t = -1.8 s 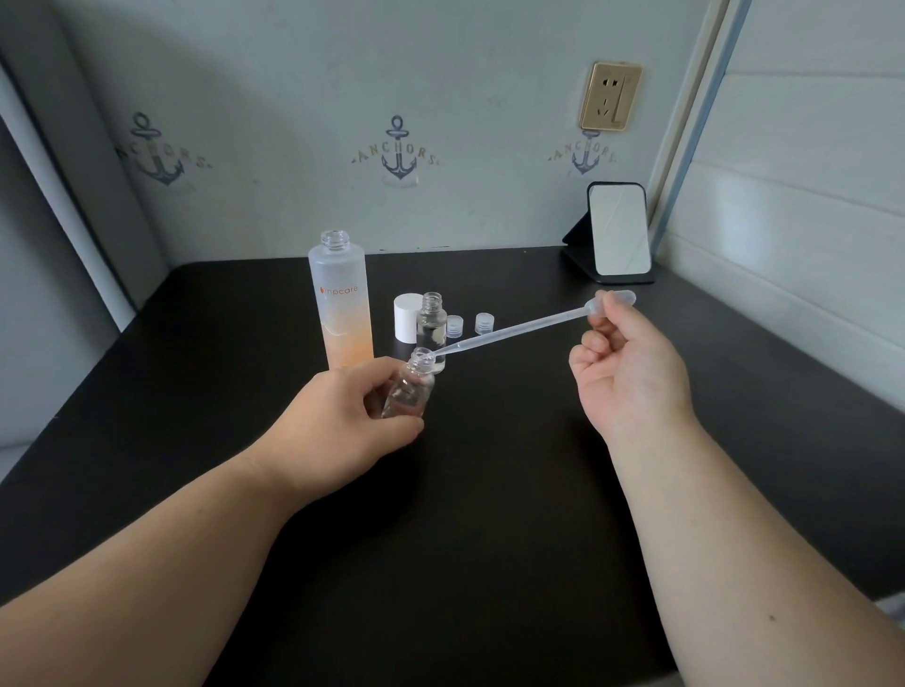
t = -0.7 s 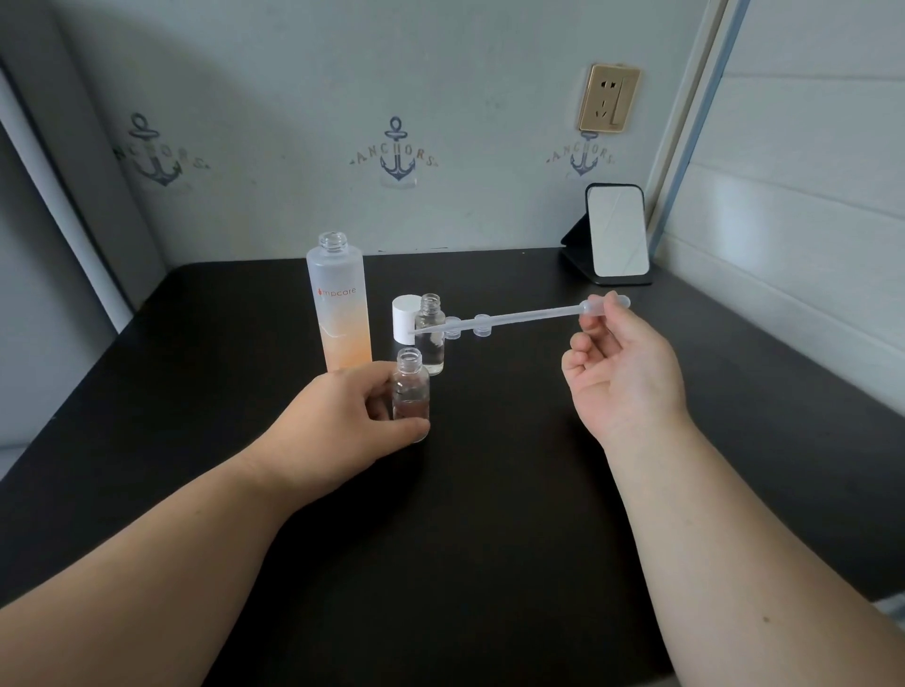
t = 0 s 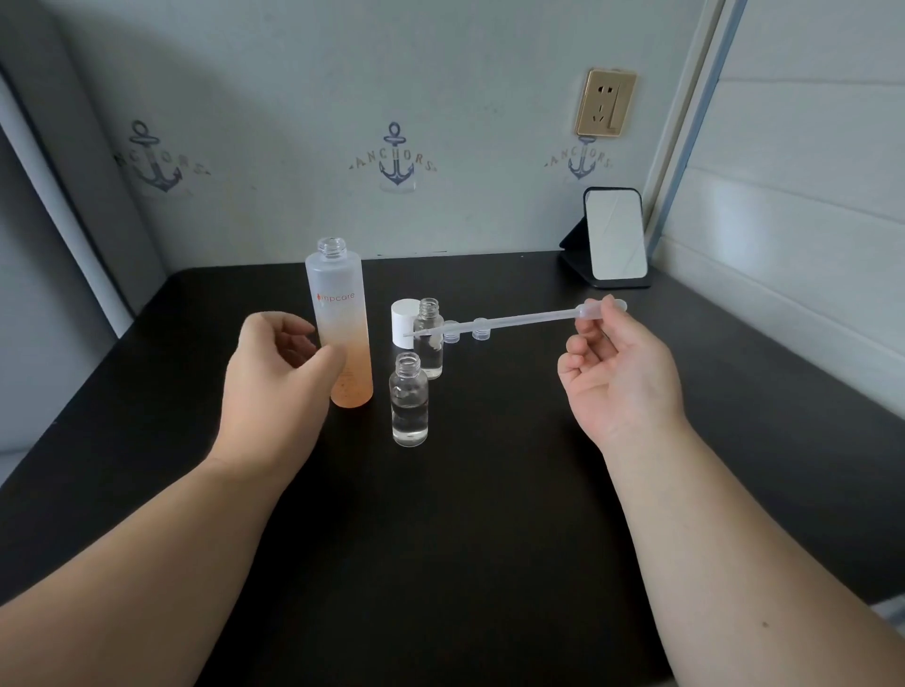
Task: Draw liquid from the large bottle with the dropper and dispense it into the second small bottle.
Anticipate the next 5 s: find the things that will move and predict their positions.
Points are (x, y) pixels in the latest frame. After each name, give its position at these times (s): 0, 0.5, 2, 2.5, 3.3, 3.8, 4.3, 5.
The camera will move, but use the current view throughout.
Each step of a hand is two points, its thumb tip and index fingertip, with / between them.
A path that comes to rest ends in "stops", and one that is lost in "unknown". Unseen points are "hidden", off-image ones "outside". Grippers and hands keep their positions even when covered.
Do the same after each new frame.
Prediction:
clear plastic dropper: (518, 320) (514, 310) (512, 316) (472, 338) (469, 336) (499, 320) (535, 305) (523, 317)
large frosted orange bottle: (341, 323) (343, 323) (378, 346) (388, 354) (386, 354) (380, 351) (366, 332) (348, 322)
left hand: (335, 348)/(313, 327) (371, 356)/(338, 316) (346, 376)/(357, 328) (357, 377)/(368, 330) (361, 379)/(367, 328) (357, 379)/(357, 325) (350, 368)/(344, 319) (375, 356)/(343, 321)
right hand: (585, 304)/(589, 308) (586, 300)/(582, 304) (571, 305)/(566, 304) (499, 330)/(495, 320) (502, 320)/(494, 318) (549, 303)/(539, 304) (604, 301)/(602, 305) (598, 301)/(597, 311)

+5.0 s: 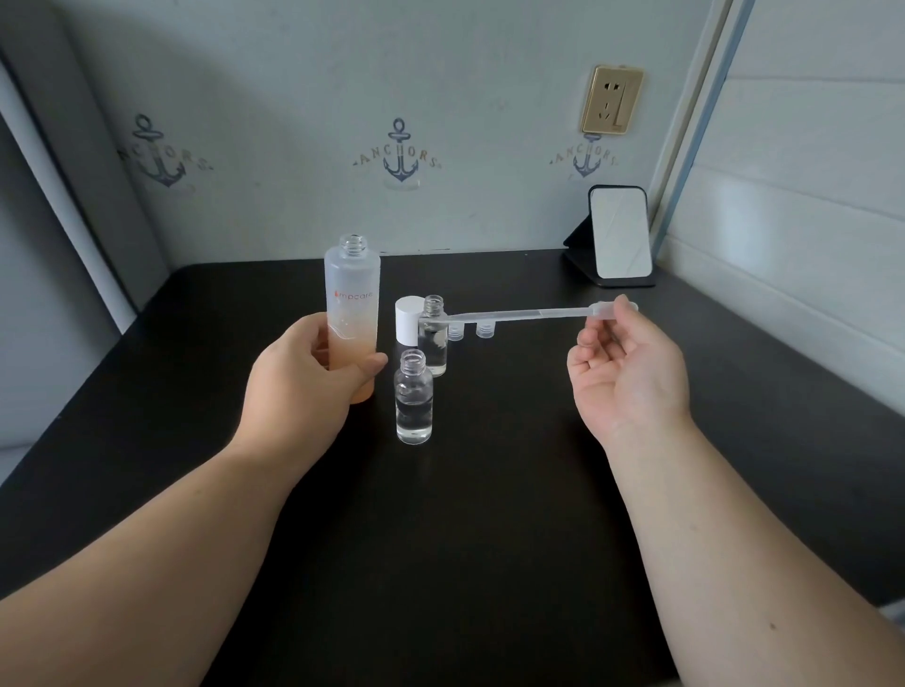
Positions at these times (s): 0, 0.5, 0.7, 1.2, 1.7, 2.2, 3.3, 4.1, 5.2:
clear plastic dropper: (529, 314) (524, 328) (526, 328) (526, 327) (528, 328) (535, 325) (533, 326) (529, 319) (531, 285)
left hand: (379, 353)/(347, 317) (367, 350)/(338, 314) (324, 344)/(321, 322) (374, 404)/(406, 361) (432, 421)/(433, 388) (422, 414)/(420, 385) (422, 414)/(420, 385) (398, 408)/(417, 384) (376, 357)/(361, 316)

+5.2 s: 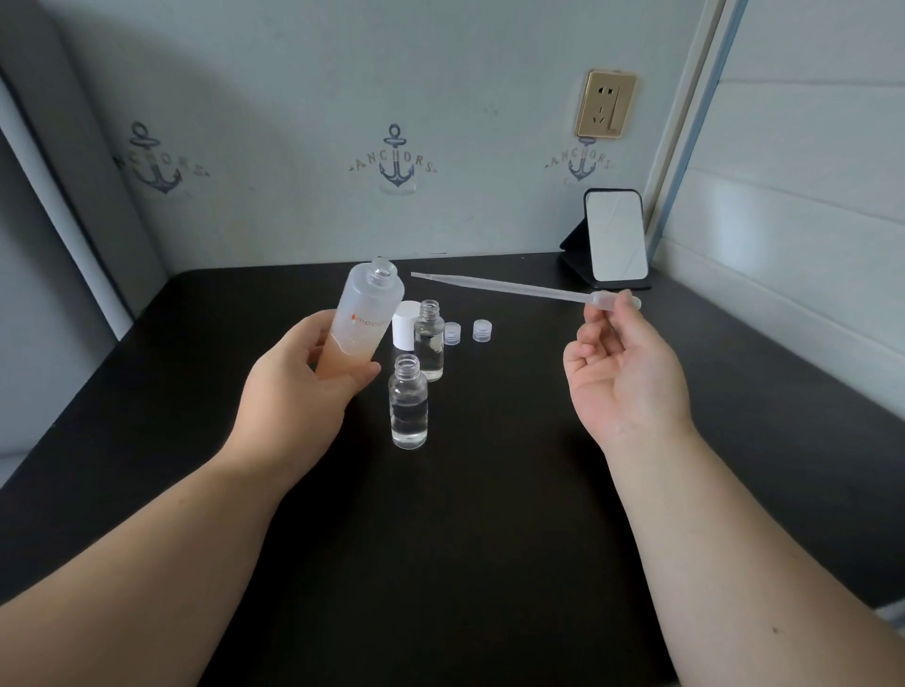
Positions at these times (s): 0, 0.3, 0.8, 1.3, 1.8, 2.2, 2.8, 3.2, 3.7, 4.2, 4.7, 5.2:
clear plastic dropper: (526, 289) (525, 291) (527, 292) (534, 310) (479, 340) (470, 341) (470, 338) (492, 322) (531, 297) (525, 321) (522, 330) (525, 330)
large frosted orange bottle: (359, 323) (363, 324) (362, 327) (376, 345) (390, 356) (391, 355) (390, 355) (381, 352) (361, 320) (345, 321) stops
left hand: (372, 363)/(357, 321) (372, 362)/(353, 314) (365, 365)/(346, 306) (361, 377)/(360, 325) (369, 379)/(380, 341) (372, 378)/(375, 335) (374, 379)/(377, 339) (367, 380)/(359, 327) (356, 356)/(342, 309) (369, 351)/(337, 315) (373, 348)/(334, 314) (319, 355)/(331, 338)
right hand: (609, 296)/(594, 301) (609, 293)/(595, 300) (610, 292)/(596, 298) (600, 298)/(592, 301) (513, 328)/(511, 326) (493, 334)/(487, 333) (498, 327)/(491, 326) (541, 308)/(532, 309) (607, 301)/(606, 307) (595, 306)/(599, 312) (593, 305)/(585, 312) (595, 305)/(589, 312)

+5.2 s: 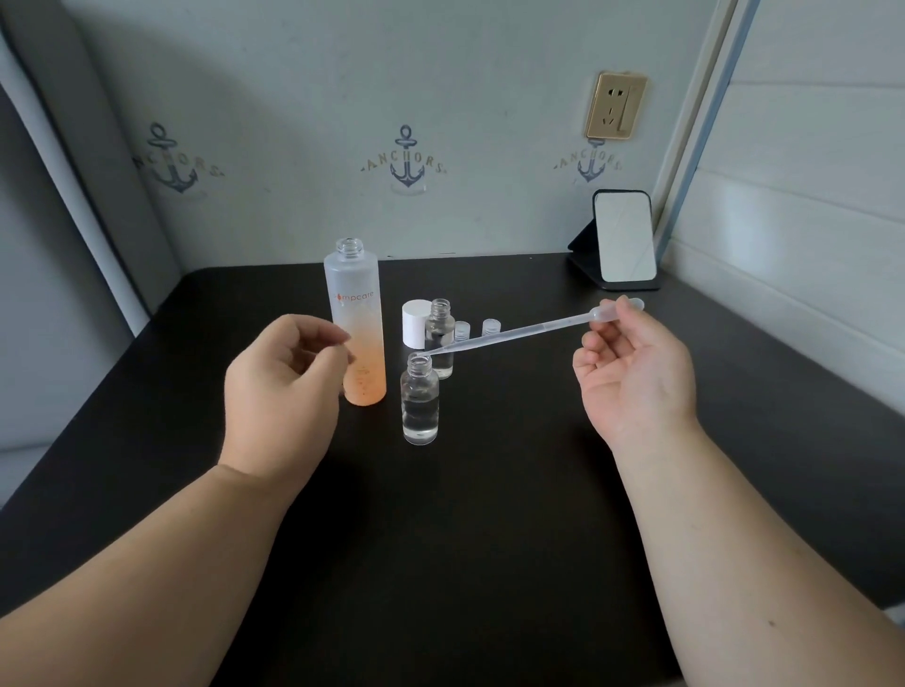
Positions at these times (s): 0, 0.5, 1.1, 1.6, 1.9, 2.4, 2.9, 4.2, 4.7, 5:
clear plastic dropper: (534, 329) (535, 328) (544, 327) (540, 327) (539, 328) (539, 328) (537, 323) (529, 300) (542, 294) (544, 306)
large frosted orange bottle: (356, 322) (356, 322) (356, 322) (356, 322) (356, 322) (356, 322) (356, 322) (364, 322) (378, 323) (382, 337)
left hand: (333, 351)/(345, 334) (439, 425)/(424, 397) (430, 417)/(426, 391) (429, 416)/(426, 392) (429, 415)/(425, 388) (430, 415)/(426, 390) (438, 421)/(427, 396) (386, 348)/(366, 320) (383, 358)/(382, 312) (366, 369)/(360, 312)

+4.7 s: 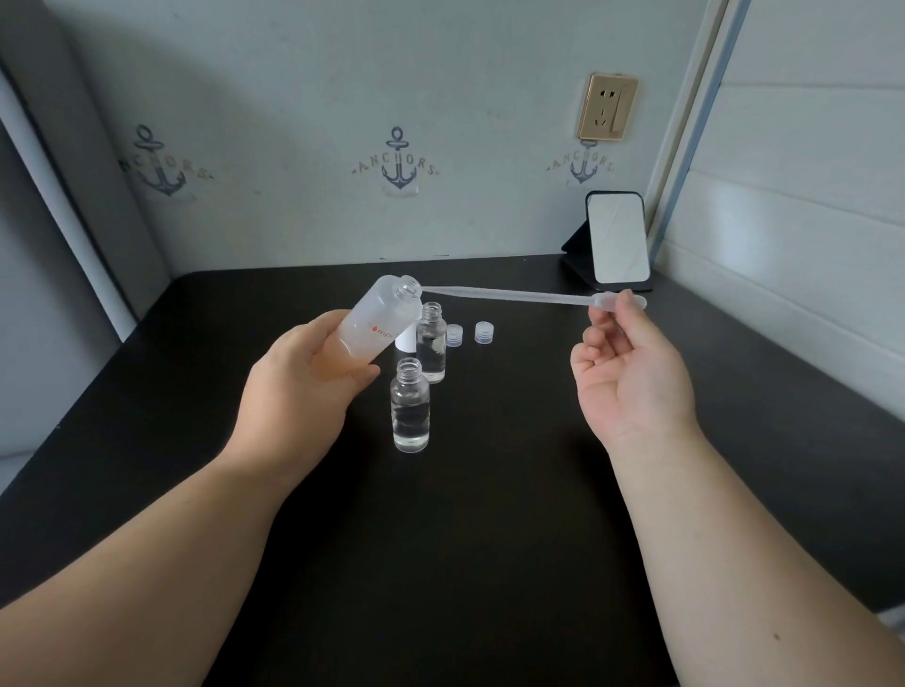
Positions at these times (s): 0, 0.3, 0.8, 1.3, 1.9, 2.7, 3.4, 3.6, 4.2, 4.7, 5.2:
clear plastic dropper: (534, 297) (537, 310) (492, 330) (490, 331) (524, 306) (528, 327) stops
large frosted orange bottle: (368, 329) (372, 342) (386, 351) (387, 352) (367, 337) (335, 323) stops
left hand: (373, 363)/(372, 317) (356, 374)/(350, 316) (370, 380)/(366, 327) (369, 379)/(364, 326) (354, 368)/(340, 312) (365, 347)/(324, 314) (348, 378)/(367, 352) (404, 418)/(415, 377) (431, 417)/(425, 395) (432, 418)/(431, 392) (432, 422)/(432, 384)
right hand: (609, 296)/(600, 300) (603, 301)/(597, 304) (533, 322)/(533, 311) (532, 319)/(526, 312) (593, 300)/(589, 304) (602, 301)/(595, 306) (597, 299)/(594, 304) (598, 299)/(595, 302) (597, 298)/(600, 304) (596, 298)/(602, 303) (593, 304)/(594, 302)

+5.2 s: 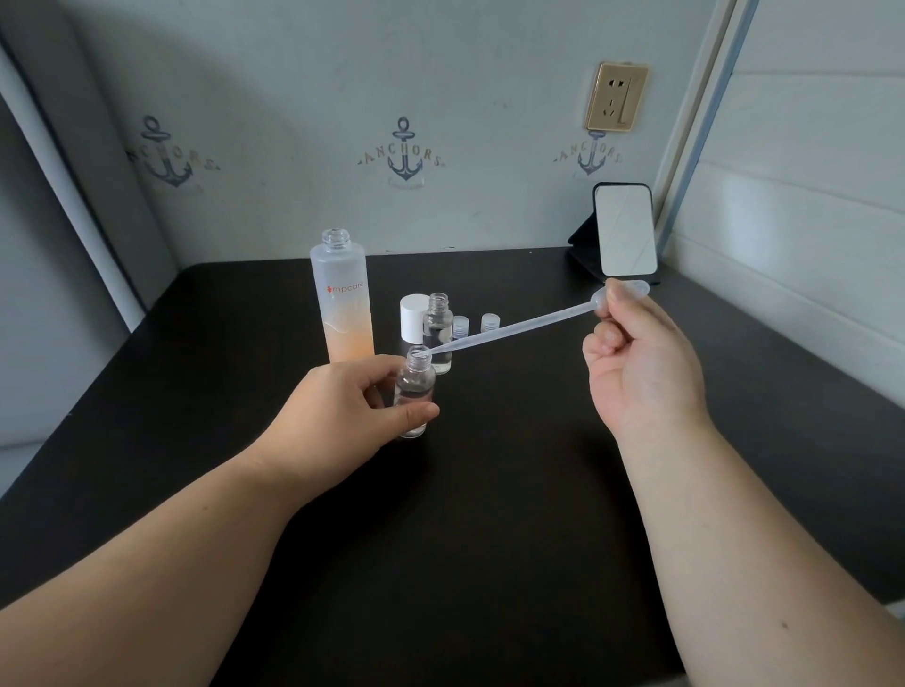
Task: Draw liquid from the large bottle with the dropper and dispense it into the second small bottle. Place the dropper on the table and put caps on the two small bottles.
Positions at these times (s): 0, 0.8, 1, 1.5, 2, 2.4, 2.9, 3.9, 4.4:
clear plastic dropper: (537, 322) (535, 320) (533, 325) (509, 326) (453, 405) (446, 437) (447, 449) (454, 439) (454, 439)
small clear bottle: (413, 391) (406, 367) (411, 361) (408, 363) (408, 363) (408, 363) (408, 363) (410, 360) (436, 361)
left hand: (439, 411)/(439, 373) (428, 379)/(417, 368) (431, 376)/(416, 362) (387, 403)/(387, 405) (278, 367)/(289, 387) (319, 371)/(330, 392) (381, 374)/(377, 381) (429, 365)/(409, 361) (455, 369)/(436, 342)
right hand: (601, 295)/(602, 293) (604, 308)/(602, 308) (601, 314)/(602, 315) (582, 327)/(581, 317) (545, 400)/(540, 384) (520, 444)/(514, 427) (504, 443)/(505, 409) (501, 338)/(479, 320) (485, 309)/(480, 292)

